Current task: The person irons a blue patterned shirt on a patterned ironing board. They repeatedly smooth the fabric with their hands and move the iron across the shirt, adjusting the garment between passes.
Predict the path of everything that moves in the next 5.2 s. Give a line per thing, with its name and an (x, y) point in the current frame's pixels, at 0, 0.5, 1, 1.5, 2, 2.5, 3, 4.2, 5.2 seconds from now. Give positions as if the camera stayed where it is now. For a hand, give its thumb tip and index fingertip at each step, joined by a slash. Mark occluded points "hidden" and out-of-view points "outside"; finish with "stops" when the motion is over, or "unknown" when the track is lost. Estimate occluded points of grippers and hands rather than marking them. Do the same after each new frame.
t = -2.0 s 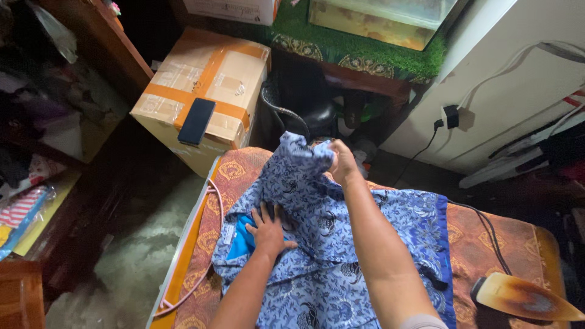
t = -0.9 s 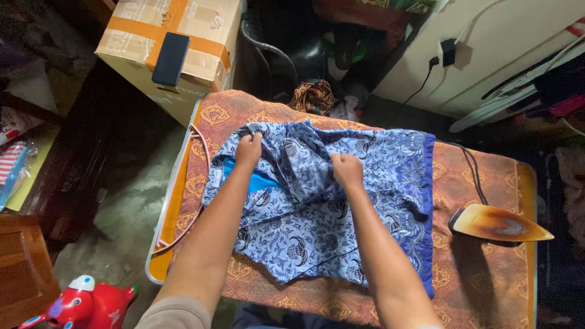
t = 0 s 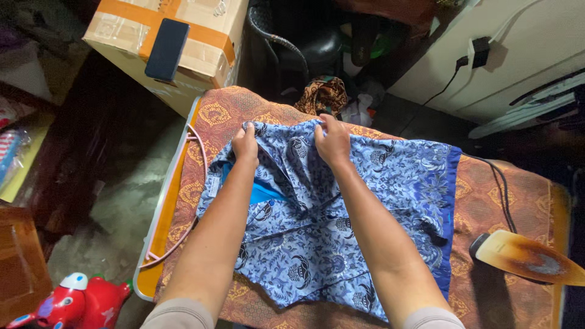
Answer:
blue patterned shirt: (329, 210) (329, 214) (324, 218) (329, 227) (333, 237) (339, 232) (342, 225) (348, 232) (343, 232)
corded clothes iron: (525, 258) (525, 258) (525, 258) (525, 258) (525, 258) (525, 258) (525, 258) (525, 258) (482, 255)
left hand: (250, 123)/(256, 129) (254, 125)/(251, 143) (248, 133)/(251, 141) (294, 158)/(274, 143) (338, 203)/(325, 181) (326, 212)/(326, 196) (316, 233)/(307, 184) (286, 158)/(252, 141) (434, 292)/(435, 256)
right hand: (317, 127)/(324, 114) (310, 139)/(307, 129) (292, 168)/(295, 157) (357, 214)/(356, 215) (355, 203)/(343, 205) (391, 240)/(378, 234) (385, 268)/(389, 269) (351, 273)/(376, 254) (490, 282)/(500, 277)

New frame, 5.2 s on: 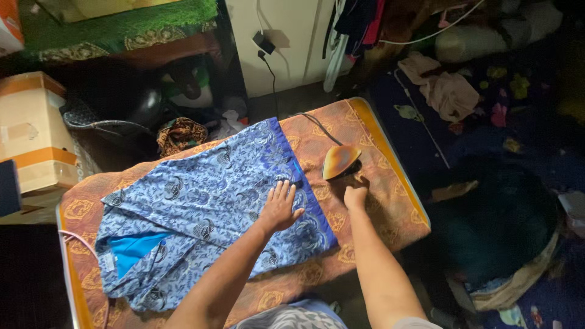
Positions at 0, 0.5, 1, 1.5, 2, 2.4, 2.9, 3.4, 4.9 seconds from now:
corded clothes iron: (342, 164) (341, 164) (328, 177) (261, 180) (227, 212) (223, 214) (227, 215) (243, 226) (183, 208)
left hand: (303, 210)/(293, 185) (305, 204)/(298, 179) (297, 208)/(283, 182) (232, 230)/(208, 209) (214, 247)/(189, 228) (217, 256)/(193, 233) (217, 262)/(191, 231) (218, 263)/(192, 231) (215, 260)/(183, 230)
right hand: (350, 179)/(356, 171) (351, 168)/(354, 165) (338, 170)/(340, 166) (273, 170)/(280, 165) (236, 208)/(244, 196) (221, 215)/(235, 203) (227, 218)/(239, 206) (244, 232)/(256, 219) (181, 209)/(199, 200)

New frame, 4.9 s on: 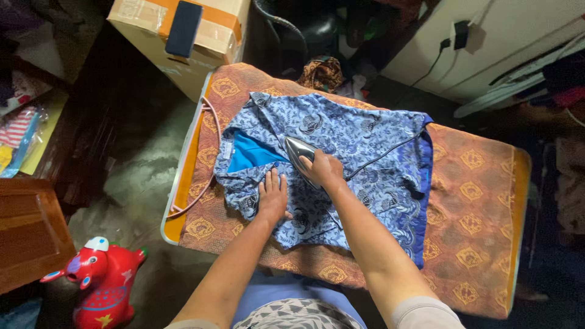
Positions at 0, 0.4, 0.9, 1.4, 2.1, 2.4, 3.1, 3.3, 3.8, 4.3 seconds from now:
corded clothes iron: (303, 158) (292, 143) (281, 127) (275, 118) (290, 121) (303, 116) (317, 121) (315, 129) (326, 166) (330, 188)
right hand: (301, 158)/(316, 159) (289, 141)/(305, 142) (279, 123)/(295, 124) (272, 113)/(287, 115) (287, 118)/(302, 117) (300, 110)/(317, 112) (314, 115)/(330, 119) (313, 125)/(330, 126) (324, 165)/(339, 161) (330, 194)/(344, 189)

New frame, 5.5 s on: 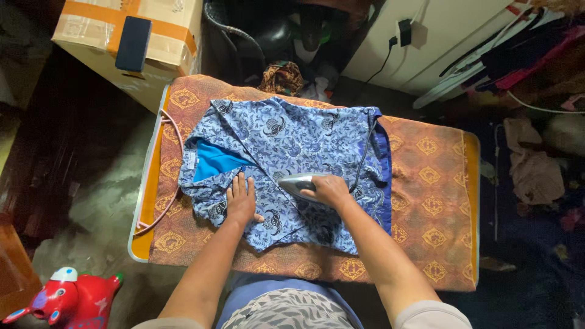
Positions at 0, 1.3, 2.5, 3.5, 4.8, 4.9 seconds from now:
blue patterned shirt: (289, 174) (289, 174) (289, 174) (289, 174) (273, 195) (275, 194)
corded clothes iron: (303, 186) (311, 201) (281, 168) (249, 138) (230, 182) (235, 172)
left hand: (262, 221)/(249, 177) (261, 226)/(247, 182) (262, 225)/(249, 181) (261, 214)/(249, 177) (182, 195)/(176, 191) (194, 192)/(182, 192)
right hand: (302, 191)/(314, 185) (310, 209)/(322, 200) (277, 168)/(291, 167) (246, 137)/(262, 134) (226, 181)/(243, 174) (227, 170)/(245, 165)

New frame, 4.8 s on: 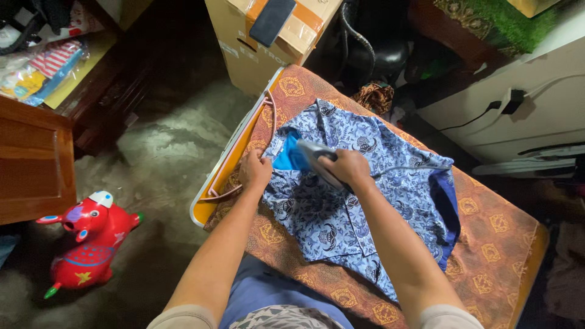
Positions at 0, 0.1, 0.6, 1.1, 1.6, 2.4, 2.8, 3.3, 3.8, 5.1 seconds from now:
blue patterned shirt: (356, 192) (357, 191) (360, 181) (359, 180) (360, 180) (362, 181) (366, 184) (363, 187) (363, 186) (359, 181)
corded clothes iron: (321, 163) (329, 155) (318, 136) (317, 127) (311, 135) (301, 177) (296, 181) (296, 184) (298, 188) (329, 225)
left hand: (265, 156)/(259, 150) (276, 158)/(262, 153) (277, 148)/(266, 147) (271, 145)/(266, 151) (269, 146)/(265, 149) (262, 149)/(258, 148) (267, 168)/(269, 159) (262, 172)/(267, 159) (262, 160)/(263, 157) (277, 185)/(270, 181)
right hand: (320, 160)/(334, 160) (326, 150)/(339, 152) (318, 133)/(333, 136) (315, 124)/(329, 129) (310, 131)/(325, 131) (299, 180)/(313, 172) (293, 189)/(306, 182) (293, 190)/(306, 185) (294, 195)/(307, 191) (326, 234)/(338, 228)

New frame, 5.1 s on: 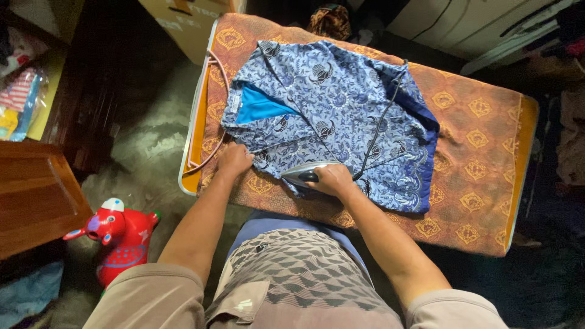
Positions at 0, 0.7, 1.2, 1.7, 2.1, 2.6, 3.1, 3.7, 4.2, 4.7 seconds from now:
corded clothes iron: (308, 175) (389, 152) (409, 143) (402, 99) (424, 97) (406, 86) (421, 87) (434, 107) (468, 117) (458, 127)
left hand: (252, 157)/(245, 155) (288, 156)/(288, 150) (335, 167)/(332, 143) (340, 172)/(333, 141) (342, 173)/(332, 142) (371, 146)/(372, 111) (370, 149)/(379, 102) (369, 148)/(379, 102) (369, 150)/(380, 102) (401, 144)/(413, 112)
right hand: (307, 184)/(319, 176) (396, 141)/(402, 149) (411, 137)/(421, 143) (403, 96)/(413, 102) (427, 88)/(433, 98) (406, 81)/(416, 88) (422, 78)/(427, 91) (453, 91)/(450, 105) (495, 118)/(487, 116) (483, 135)/(473, 132)

